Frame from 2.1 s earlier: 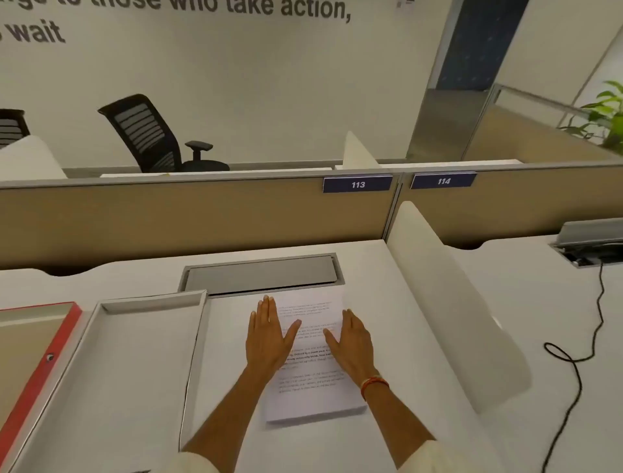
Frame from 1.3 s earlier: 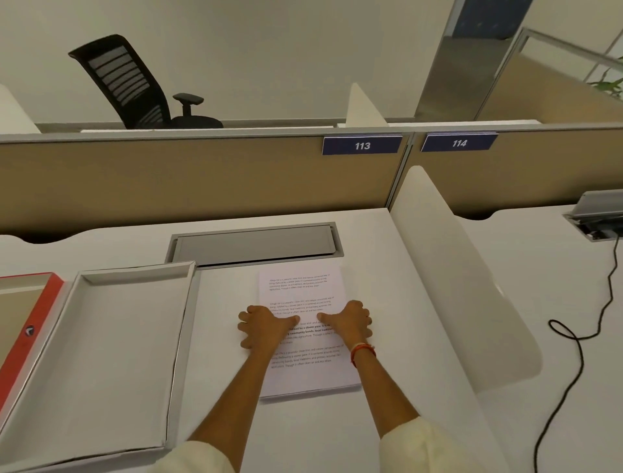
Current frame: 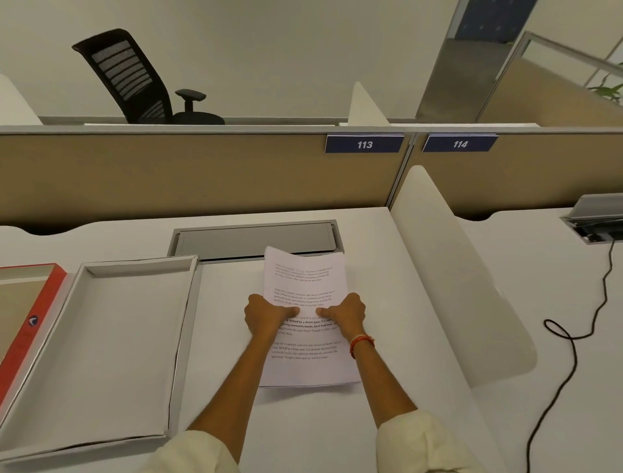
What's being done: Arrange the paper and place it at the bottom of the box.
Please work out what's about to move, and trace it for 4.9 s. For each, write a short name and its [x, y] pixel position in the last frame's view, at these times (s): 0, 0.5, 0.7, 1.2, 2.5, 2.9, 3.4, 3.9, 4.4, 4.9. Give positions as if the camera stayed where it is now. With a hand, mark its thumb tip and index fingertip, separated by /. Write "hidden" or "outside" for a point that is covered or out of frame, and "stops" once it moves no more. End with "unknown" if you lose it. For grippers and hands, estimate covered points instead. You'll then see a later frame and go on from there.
stack of printed white paper: [308, 316] [318, 277] [322, 283] [321, 293] [292, 288] [218, 308] [125, 332] [101, 342] [107, 340] [113, 341]
left hand: [299, 306]/[273, 302] [307, 277]/[273, 265] [308, 287]/[275, 275] [311, 305]/[273, 278] [275, 275]/[248, 265] [198, 292]/[180, 282] [106, 321]/[96, 307] [85, 338]/[75, 321] [90, 337]/[82, 323] [96, 337]/[86, 325]
right hand: [318, 308]/[332, 305] [336, 276]/[363, 264] [336, 286]/[364, 273] [332, 301]/[366, 278] [310, 268]/[340, 261] [240, 289]/[262, 280] [155, 315]/[173, 304] [135, 326]/[146, 319] [138, 325]/[153, 316] [144, 327]/[163, 314]

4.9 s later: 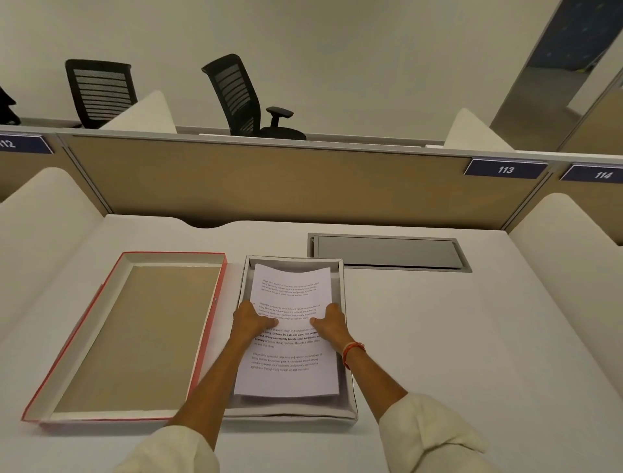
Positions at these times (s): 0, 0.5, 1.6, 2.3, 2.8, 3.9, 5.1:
left hand: [278, 322]/[265, 310] [277, 321]/[263, 310] [276, 326]/[258, 317] [290, 329]/[276, 323] [301, 361]/[293, 357] [304, 362]/[294, 362] [257, 343]/[262, 354]
right hand: [313, 319]/[324, 309] [315, 323]/[325, 313] [316, 333]/[328, 318] [311, 306]/[321, 285] [312, 279]/[304, 264] [305, 270]/[298, 274] [300, 265]/[287, 259]

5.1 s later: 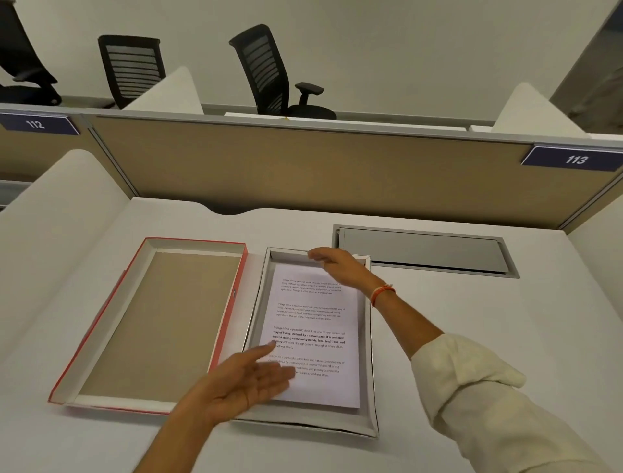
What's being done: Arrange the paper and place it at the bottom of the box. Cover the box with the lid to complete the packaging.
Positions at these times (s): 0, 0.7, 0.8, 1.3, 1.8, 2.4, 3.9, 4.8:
red-edged cardboard box lid: [163, 322] [163, 324] [163, 324] [163, 323] [148, 308] [173, 311] [305, 325] [309, 332]
left hand: [273, 351]/[278, 359] [118, 333]/[103, 312] [106, 343]/[87, 322] [76, 362]/[78, 347] [49, 330]/[55, 306] [106, 312]/[104, 299] [248, 310]/[245, 294] [256, 320]/[248, 303]
right hand: [324, 264]/[310, 256] [213, 345]/[234, 311] [206, 355]/[231, 319] [196, 381]/[206, 340] [174, 333]/[197, 308] [114, 287]/[118, 285] [373, 333]/[372, 335] [372, 345]/[372, 342]

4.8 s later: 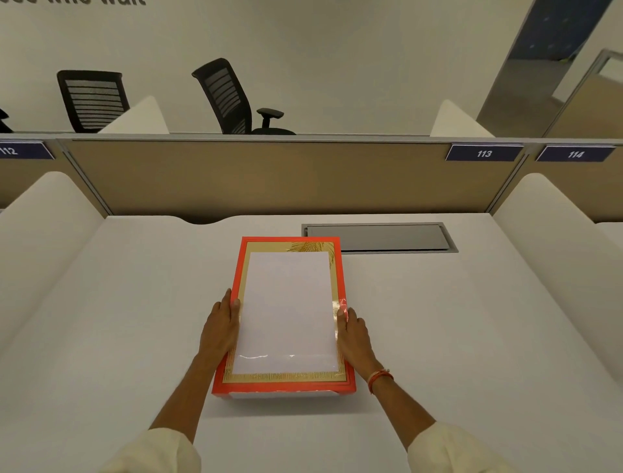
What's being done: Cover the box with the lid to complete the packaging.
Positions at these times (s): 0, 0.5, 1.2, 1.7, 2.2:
left hand: [239, 301]/[231, 291] [239, 300]/[231, 292] [267, 300]/[252, 278] stops
right hand: [341, 311]/[342, 312] [338, 309]/[340, 316] [304, 301]/[321, 277] stops

